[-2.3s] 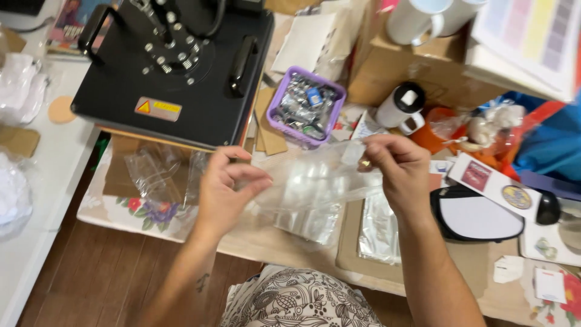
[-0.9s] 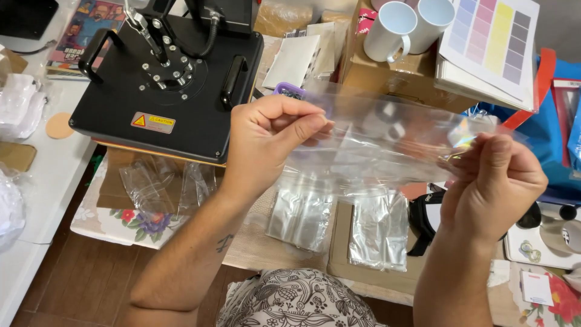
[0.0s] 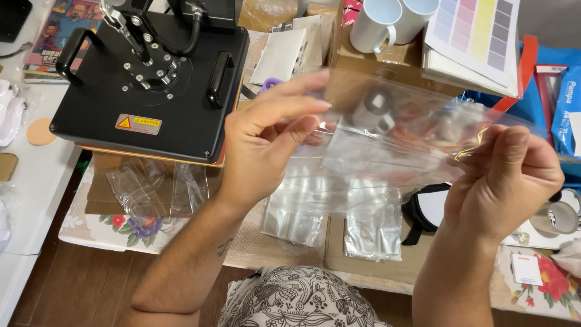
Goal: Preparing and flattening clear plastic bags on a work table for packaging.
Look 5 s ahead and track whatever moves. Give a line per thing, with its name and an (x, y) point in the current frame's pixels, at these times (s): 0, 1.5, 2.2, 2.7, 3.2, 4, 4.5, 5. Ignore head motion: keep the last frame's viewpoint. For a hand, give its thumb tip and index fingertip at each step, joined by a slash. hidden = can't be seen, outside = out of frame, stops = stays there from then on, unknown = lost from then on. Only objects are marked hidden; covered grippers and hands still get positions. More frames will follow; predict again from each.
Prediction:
large clear plastic bag: (404, 145) (373, 147) (371, 126) (378, 143) (420, 113) (422, 156) (419, 160) (341, 123)
left hand: (315, 117)/(316, 110) (293, 97)/(260, 43) (316, 39)/(315, 42) (361, 107)/(342, 17) (296, 154)/(296, 142) (308, 124)/(307, 119) (297, 114)/(306, 118) (215, 66)/(223, 76)
right hand: (519, 130)/(499, 141) (493, 128)/(470, 144) (488, 91)/outside (372, 89)/(378, 79) (560, 28)/(542, 46) (551, 145)/(535, 146) (557, 170)/(539, 175) (488, 135)/(467, 139)

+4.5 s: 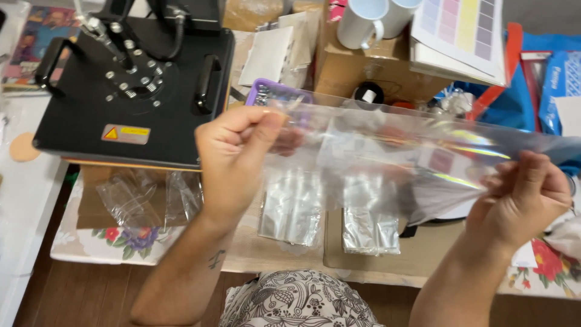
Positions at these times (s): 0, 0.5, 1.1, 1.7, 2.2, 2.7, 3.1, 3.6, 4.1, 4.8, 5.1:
large clear plastic bag: (409, 154) (327, 122) (320, 117) (324, 117) (340, 114) (381, 118) (379, 125) (386, 126) (339, 153) (328, 175) (320, 212)
left hand: (282, 118)/(291, 120) (196, 71)/(205, 81) (190, 64)/(198, 75) (194, 67)/(198, 60) (210, 54)/(217, 57) (256, 70)/(259, 63) (275, 80)/(281, 78) (279, 77)/(286, 77) (249, 74)/(254, 81) (245, 152)/(248, 154) (255, 224)/(256, 221)
right hand: (544, 156)/(526, 162) (474, 126)/(454, 131) (469, 117)/(457, 122) (490, 118)/(471, 111) (528, 115)/(501, 109) (545, 118)/(523, 113) (533, 119)/(510, 118) (535, 123)/(510, 125) (472, 93)/(460, 101) (404, 103)/(396, 110) (345, 150)/(344, 150)

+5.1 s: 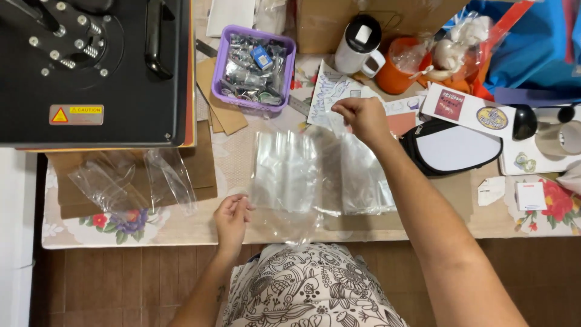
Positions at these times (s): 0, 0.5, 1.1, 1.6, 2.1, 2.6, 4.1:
large clear plastic bag: (313, 177) (353, 171) (377, 171) (402, 177) (376, 166) stops
stack of clear plastic bags: (286, 172) (286, 172) (286, 172) (286, 172) (289, 170) (290, 169) (312, 210)
left hand: (243, 198)/(244, 194) (278, 179)/(267, 163) (328, 182)/(308, 167) (323, 186)/(341, 166) (271, 167)/(253, 162) (283, 167)/(274, 162) (292, 190)/(298, 174)
right hand: (336, 105)/(335, 104) (420, 130)/(420, 129) (423, 136)/(421, 135) (448, 123)/(441, 121) (435, 128)/(446, 121) (293, 195)/(300, 173) (334, 211)/(329, 196)

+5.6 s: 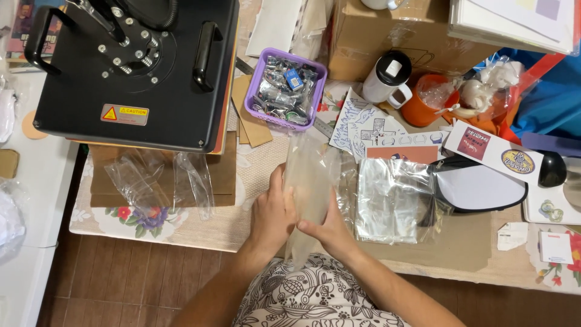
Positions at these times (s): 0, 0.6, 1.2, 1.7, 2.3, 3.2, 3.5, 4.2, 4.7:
stack of clear plastic bags: (309, 200) (301, 220) (330, 181) (324, 201) (329, 198) (304, 192) (299, 187) (283, 182) (290, 185)
left hand: (292, 190)/(287, 166) (289, 230)/(287, 206) (303, 224)/(302, 170) (327, 224)/(322, 176) (325, 220)/(343, 188) (288, 217)/(295, 208) (292, 214)/(297, 199) (247, 198)/(245, 201) (248, 205)/(232, 208)
right hand: (293, 220)/(311, 172) (304, 216)/(312, 214) (332, 183)/(319, 188) (321, 187)/(307, 192) (331, 187)/(320, 188) (311, 199)/(314, 203) (305, 189)/(311, 194) (322, 192)/(324, 194) (322, 197)/(330, 191)

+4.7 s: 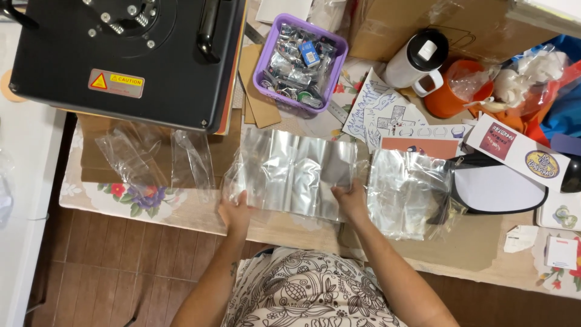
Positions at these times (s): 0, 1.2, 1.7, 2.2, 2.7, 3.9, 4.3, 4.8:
narrow clear plastic bag: hidden (302, 203) (303, 181) (290, 180) (254, 176) (198, 168) stops
narrow clear plastic bag: hidden hidden hidden hidden hidden (332, 197) (312, 202) (303, 178)
left hand: (251, 193)/(233, 194) (290, 206)/(297, 198) (311, 189)/(288, 161) (238, 167)/(243, 166) (229, 172)/(229, 167) (268, 178)/(282, 170) (306, 192)/(311, 179) (249, 171)/(237, 154)
right hand: (330, 189)/(339, 183) (316, 175)/(295, 175) (314, 182)/(298, 176) (361, 175)/(350, 174) (349, 181)/(347, 178) (361, 175)/(354, 181) (325, 188)/(320, 201) (362, 174)/(359, 173)

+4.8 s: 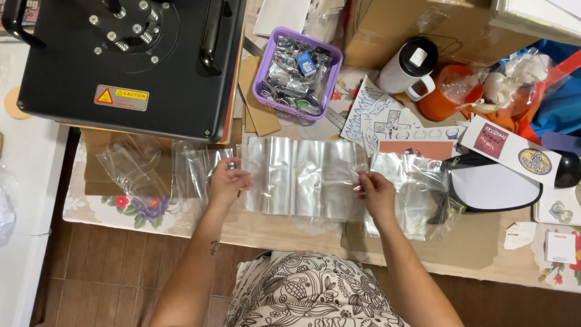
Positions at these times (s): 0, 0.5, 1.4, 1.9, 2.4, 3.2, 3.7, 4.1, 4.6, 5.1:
narrow clear plastic bag: (205, 171) (205, 171) (205, 171) (205, 171) (205, 171) (188, 193) (250, 260) (351, 248) (351, 259) (325, 224)
left hand: (251, 176)/(239, 160) (254, 170)/(239, 144) (314, 191)/(312, 167) (294, 178)/(283, 152) (279, 171)/(265, 146) (204, 211)/(201, 213) (263, 268)/(246, 229) (301, 207)/(330, 207) (344, 208)/(339, 183) (312, 177)/(316, 167)
right hand: (362, 176)/(359, 175) (351, 176)/(359, 162) (291, 193)/(291, 166) (308, 182)/(329, 157) (319, 181)/(341, 161) (241, 219)/(240, 211) (281, 219)/(278, 217) (358, 193)/(348, 212) (340, 188)/(357, 175) (309, 211)/(323, 184)

